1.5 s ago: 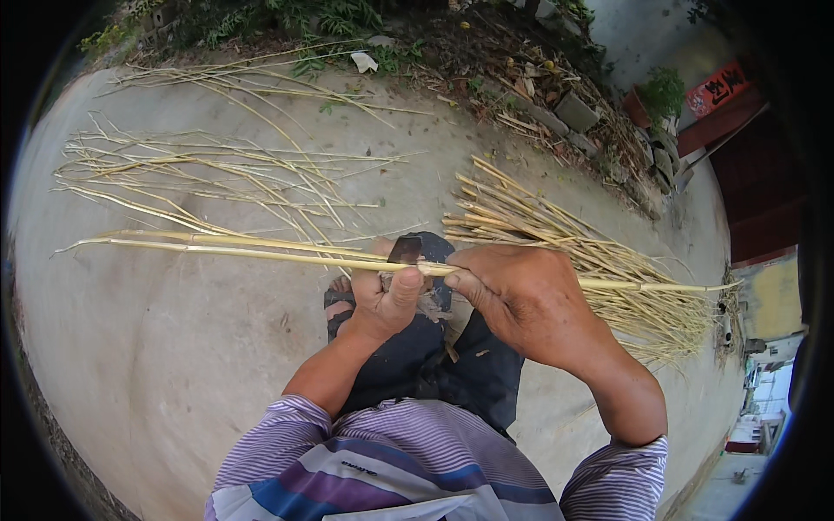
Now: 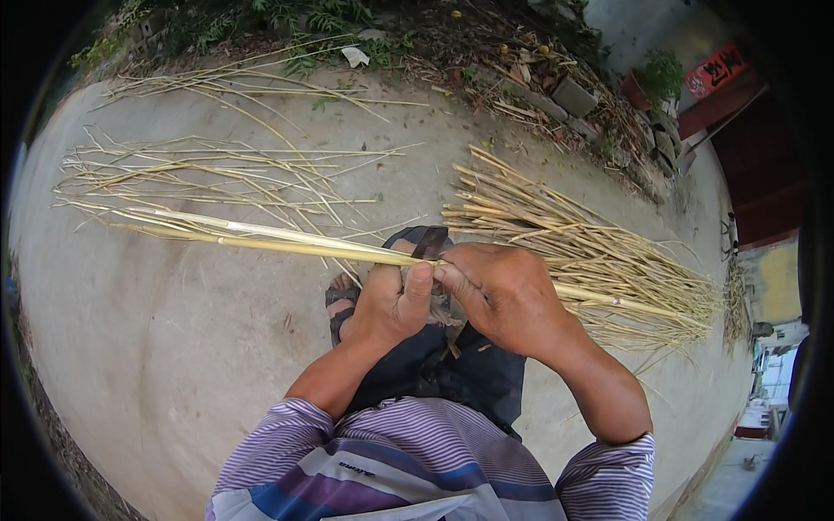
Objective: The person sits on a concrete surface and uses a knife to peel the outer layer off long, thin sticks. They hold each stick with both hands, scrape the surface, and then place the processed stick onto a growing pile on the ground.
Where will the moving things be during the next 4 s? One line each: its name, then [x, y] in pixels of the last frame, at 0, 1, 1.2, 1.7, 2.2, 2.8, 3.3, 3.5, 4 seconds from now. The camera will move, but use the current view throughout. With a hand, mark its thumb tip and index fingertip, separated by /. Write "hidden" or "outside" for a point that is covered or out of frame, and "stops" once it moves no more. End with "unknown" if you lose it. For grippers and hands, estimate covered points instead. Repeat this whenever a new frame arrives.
knife with cloth-wrapped handle: [429, 258] [393, 235] [426, 242] [436, 251] [380, 222] [429, 247] [399, 226] [428, 243] [419, 242]
thin split bamboo stick: [410, 260] [415, 240] [411, 247] [405, 252] [390, 226] [378, 239] [364, 223] [351, 227] [344, 224]
left hand: [431, 269]/[426, 261] [402, 239]/[409, 250] [430, 252]/[424, 256] [431, 252]/[426, 261] [385, 224]/[403, 248] [437, 257]/[435, 261] [406, 234]/[415, 262] [427, 246]/[424, 272] [416, 243]/[418, 278]
right hand: [447, 277]/[461, 275] [462, 257]/[480, 261] [461, 263]/[473, 265] [468, 265]/[482, 270] [485, 258]/[498, 262] [458, 274]/[473, 273] [485, 271]/[497, 269] [473, 277]/[487, 277] [485, 280]/[500, 279]

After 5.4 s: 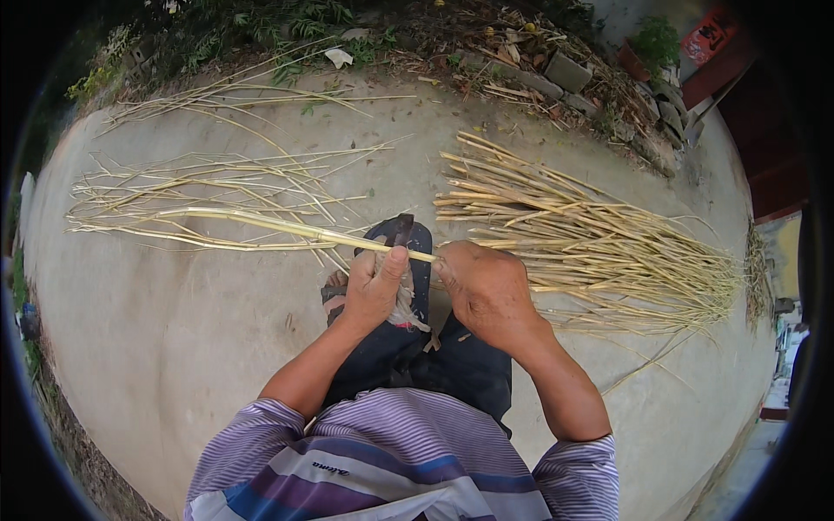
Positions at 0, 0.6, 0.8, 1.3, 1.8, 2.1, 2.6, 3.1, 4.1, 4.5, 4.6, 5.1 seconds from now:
knife with cloth-wrapped handle: [403, 244] [405, 242] [406, 270] [394, 277] [350, 288] [324, 299] [264, 203] [263, 333] hidden hidden hidden hidden
thin split bamboo stick: [287, 227] [280, 212] [233, 209] [184, 234] [169, 261] [226, 245] [184, 236] stops
thick bamboo stick: hidden hidden hidden hidden hidden hidden hidden hidden [590, 295] [588, 315] [596, 308] [628, 291]
left hand: [394, 246]/[402, 272] [397, 247]/[405, 272] [403, 246]/[416, 288] [391, 247]/[392, 283] [347, 265]/[365, 289] [317, 275]/[336, 293] [269, 180]/[274, 194] [285, 317]/[274, 315] [255, 350]/[251, 344] [269, 346]/[268, 337] [272, 344]/[272, 335] [283, 329]/[281, 322]
right hand: [445, 269]/[457, 269] [427, 265]/[443, 268] [434, 270]/[434, 263] [415, 265]/[410, 250] [398, 284]/[394, 279] [361, 299]/[356, 292] [533, 271]/[549, 244] [524, 327]/[531, 321] [520, 291]/[524, 284] [520, 297]/[521, 294] [527, 294]/[528, 291] [556, 264]/[560, 257]

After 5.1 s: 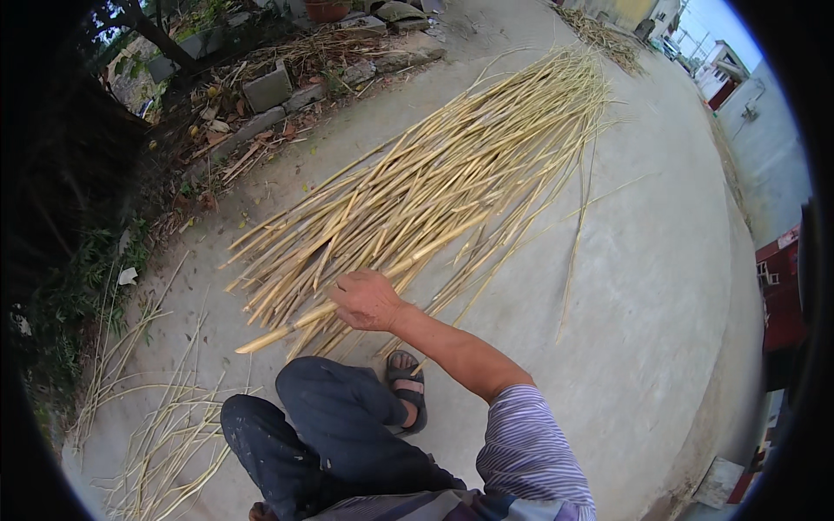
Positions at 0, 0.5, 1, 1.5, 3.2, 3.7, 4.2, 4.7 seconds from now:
knife with cloth-wrapped handle: hidden [223, 488] [171, 481] [137, 488] [137, 515] [138, 515] [137, 510] [140, 503]
thick bamboo stick: [450, 237] [401, 278] [329, 357] [199, 462] outside outside outside [175, 514]
left hand: [272, 509]/[269, 504] [224, 477]/[225, 485] [160, 476]/[167, 471] [119, 490]/[133, 471] outside/[146, 500] outside/[150, 502] outside/[143, 496] outside/[153, 489]
right hand: [346, 309]/[343, 300] [218, 380]/[217, 372] [171, 452]/[162, 443] [216, 472]/[185, 453] outside/[143, 512] outside/[144, 514] outside/[137, 511] [165, 517]/[163, 506]

